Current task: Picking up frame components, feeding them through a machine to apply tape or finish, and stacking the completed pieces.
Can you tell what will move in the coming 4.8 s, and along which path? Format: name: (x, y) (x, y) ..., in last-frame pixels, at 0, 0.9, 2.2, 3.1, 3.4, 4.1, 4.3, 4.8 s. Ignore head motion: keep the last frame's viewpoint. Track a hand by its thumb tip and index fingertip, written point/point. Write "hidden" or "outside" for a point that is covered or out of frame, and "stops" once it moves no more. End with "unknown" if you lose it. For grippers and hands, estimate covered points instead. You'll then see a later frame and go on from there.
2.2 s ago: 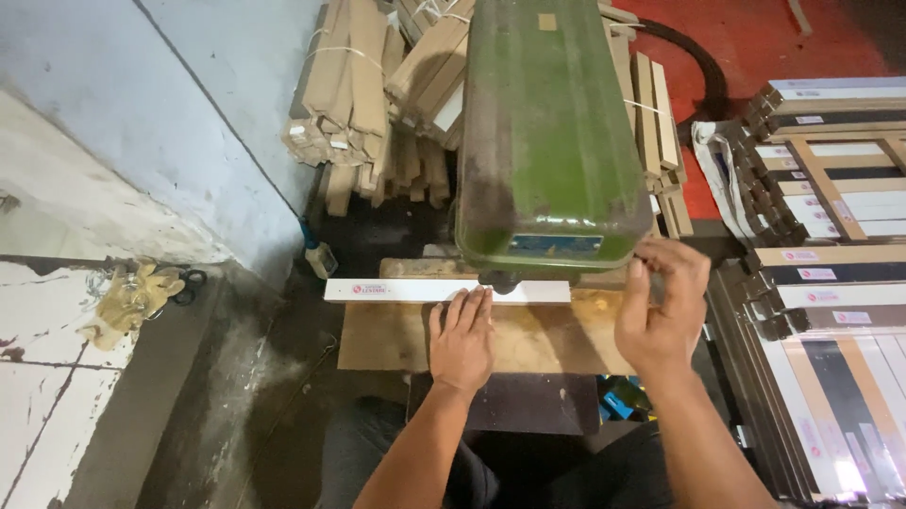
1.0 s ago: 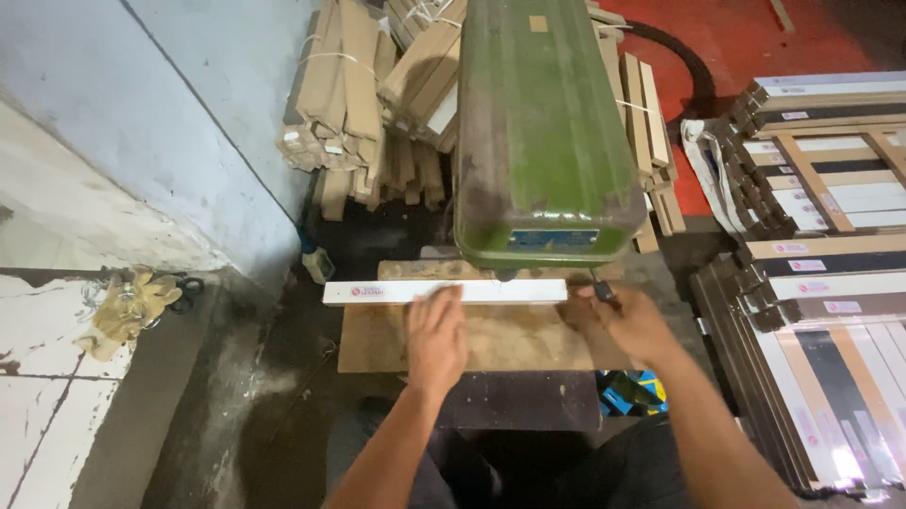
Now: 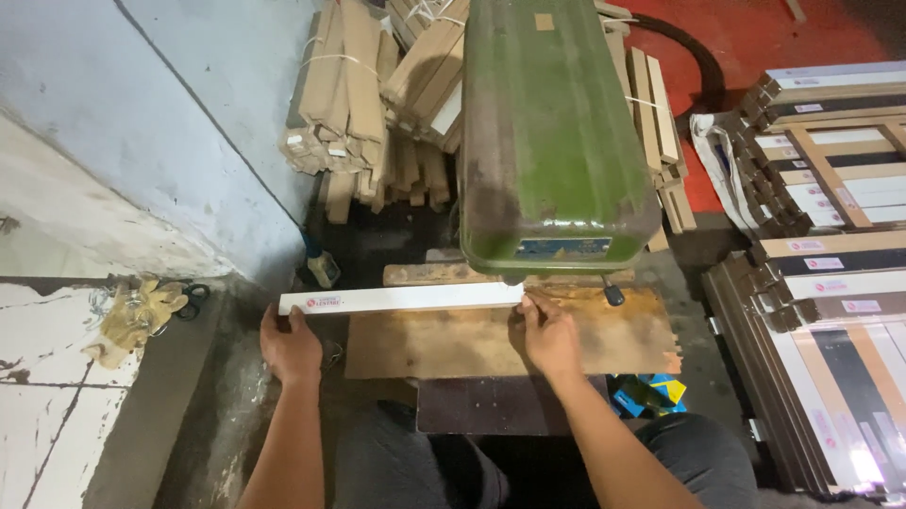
machine feed handle with black knobs: (613, 294) (603, 292) (632, 272) (656, 235) (656, 187) (614, 292) stops
left hand: (296, 312)/(275, 313) (498, 329)/(495, 297) (496, 329)/(498, 294) (500, 326)/(499, 294) (500, 326)/(499, 295) (495, 330)/(495, 296) (493, 328)/(494, 297) (300, 297)/(278, 303)
right hand: (525, 300)/(523, 304) (616, 295)/(602, 323) (641, 295)/(635, 278) (649, 245)/(656, 228) (646, 167)/(655, 166) (631, 290)/(614, 297) (598, 299)/(585, 302) (511, 303)/(517, 299)

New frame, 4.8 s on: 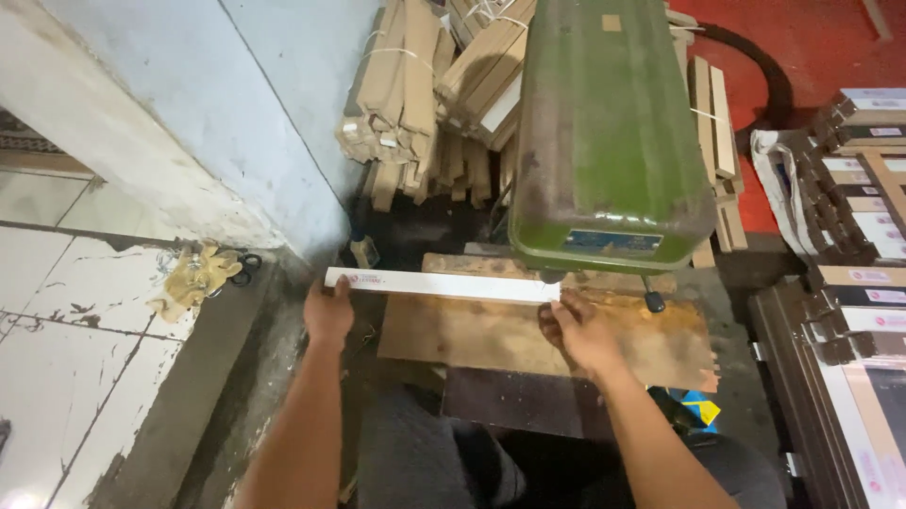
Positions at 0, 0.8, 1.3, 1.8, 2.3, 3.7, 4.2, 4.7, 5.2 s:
white-faced frame strips (bunch): (443, 286) (626, 313) (625, 309) (627, 307) (625, 309) (627, 302) (628, 303) (633, 302) (596, 316)
machine feed handle with black knobs: (654, 300) (654, 300) (654, 300) (655, 294) (660, 289) (644, 299) (680, 291) (651, 302) (651, 302)
left hand: (346, 276)/(325, 279) (516, 308)/(512, 287) (517, 304)/(514, 283) (517, 309)/(517, 287) (517, 306)/(518, 287) (509, 298)/(511, 283) (513, 303)/(510, 283) (515, 302)/(511, 280) (484, 311)/(470, 284)
right hand: (549, 303)/(555, 300) (758, 325)/(761, 325) (727, 309)/(731, 294) (636, 303)/(647, 314) (643, 298)/(650, 315) (649, 308)/(642, 313) (640, 284)/(643, 275) (771, 304)/(795, 296) (723, 338)/(734, 330)

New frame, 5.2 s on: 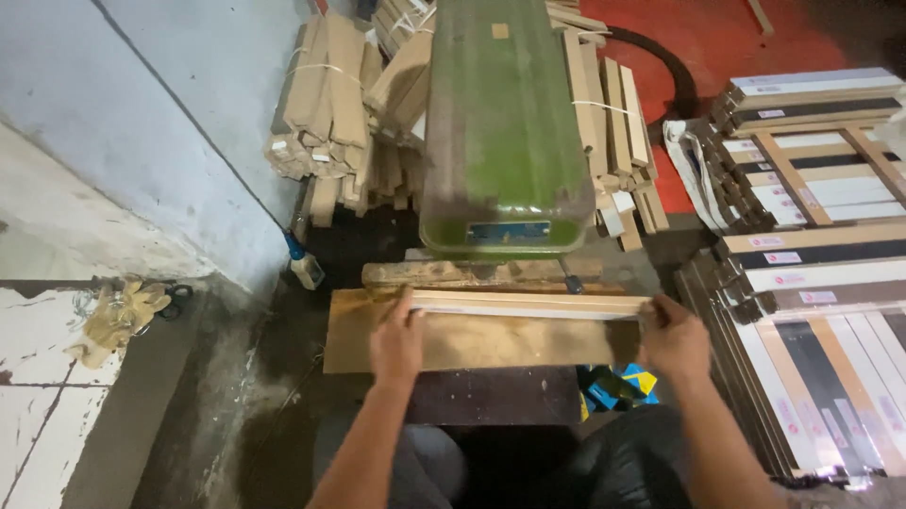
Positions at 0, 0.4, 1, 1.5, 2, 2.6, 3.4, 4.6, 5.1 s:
white-faced frame strips (bunch): (531, 304) (414, 304) (400, 302) (399, 302) (399, 301) (402, 300) (400, 291) (398, 293) (414, 317)
left hand: (424, 312)/(408, 288) (301, 320)/(288, 298) (408, 311)/(408, 296) (472, 309)/(464, 287) (471, 305)/(465, 289) (470, 303)/(467, 286) (469, 297)/(469, 283) (438, 308)/(442, 280) (413, 323)/(432, 304)
right hand: (644, 309)/(654, 301) (523, 314)/(529, 288) (504, 308)/(516, 284) (510, 310)/(519, 287) (584, 285)/(574, 298) (561, 272)/(573, 300) (565, 284)/(561, 291) (577, 340)/(567, 327) (568, 422)/(567, 391)

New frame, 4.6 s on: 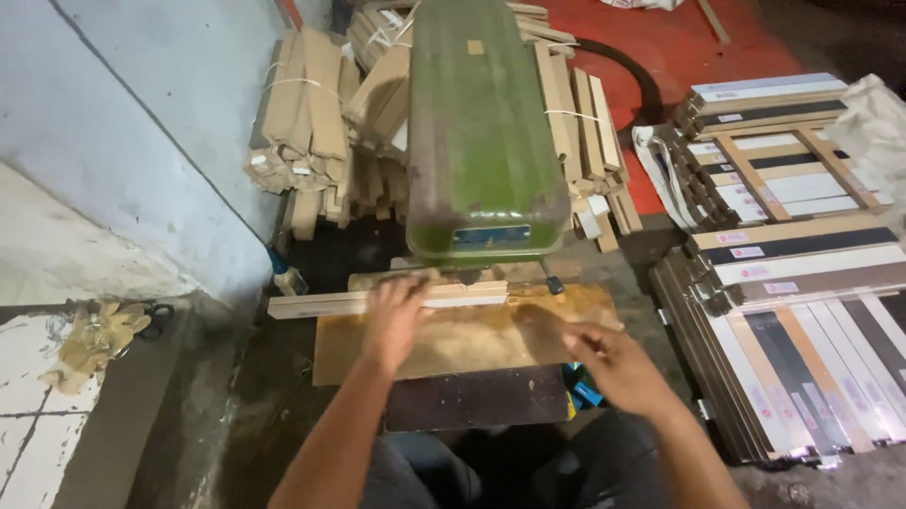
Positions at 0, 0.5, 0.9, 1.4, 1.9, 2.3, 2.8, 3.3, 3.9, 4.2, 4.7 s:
white-faced frame strips (bunch): (388, 300) (399, 321) (555, 398) outside outside outside outside outside outside outside outside
left hand: (428, 313)/(431, 286) (405, 329)/(422, 310) (613, 451)/(635, 444) outside unknown
right hand: (565, 339)/(554, 327) (559, 417)/(556, 389) (653, 501)/(676, 449) outside outside outside outside unknown

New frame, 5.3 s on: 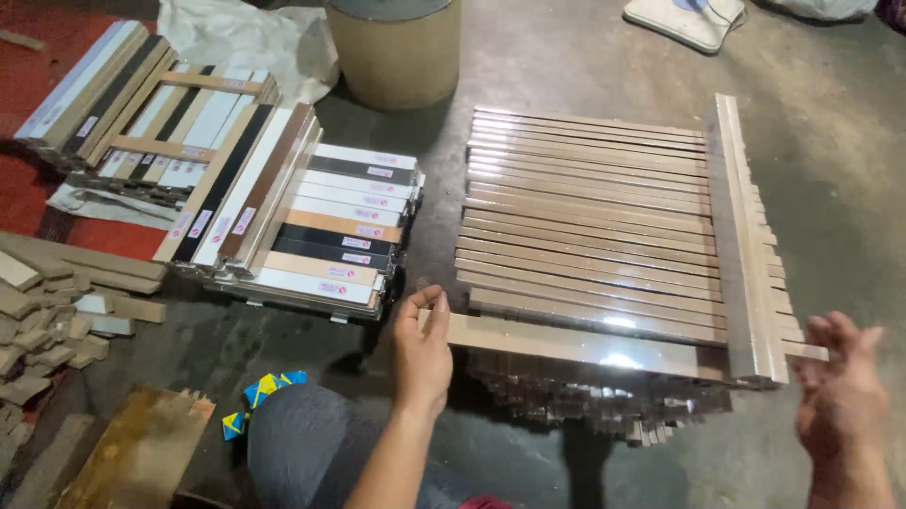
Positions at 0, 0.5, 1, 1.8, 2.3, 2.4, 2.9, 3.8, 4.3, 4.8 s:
tan frame strip with dark face: (623, 351) (630, 352) (636, 355) (637, 352) (641, 352) (637, 352) (637, 356) (639, 344) (628, 339) (591, 339)
left hand: (438, 301)/(440, 295) (451, 301)/(450, 272) (442, 292)/(459, 279) (448, 287)/(447, 253) (452, 293)/(451, 256) (451, 288)/(447, 254) (464, 346)/(460, 317) (478, 321)/(461, 302) (483, 331)/(460, 295) (364, 291)/(347, 277)
right hand: (852, 347)/(832, 317) (843, 318)/(787, 299) (853, 321)/(795, 296) (840, 335)/(800, 349) (833, 333)/(814, 368) (842, 327)/(815, 364) (815, 352)/(817, 358) (829, 341)/(821, 340) unknown

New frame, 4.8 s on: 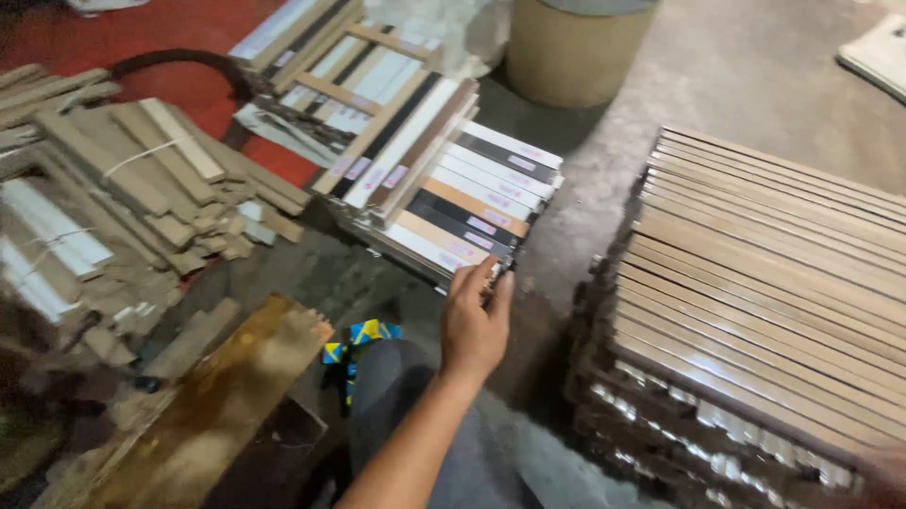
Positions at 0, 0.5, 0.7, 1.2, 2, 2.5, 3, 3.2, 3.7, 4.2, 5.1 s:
brown-faced frame strips with label (bunch): (422, 143) (422, 143) (420, 146) (424, 140) (393, 211) (278, 387) (190, 417) (186, 416) (175, 418) (169, 425) (167, 424)
left hand: (510, 278)/(493, 259) (368, 260)/(364, 251) (360, 256)/(356, 246) (359, 239)/(356, 235) (313, 316)/(326, 310) outside outside outside outside outside (148, 462)/(139, 451)

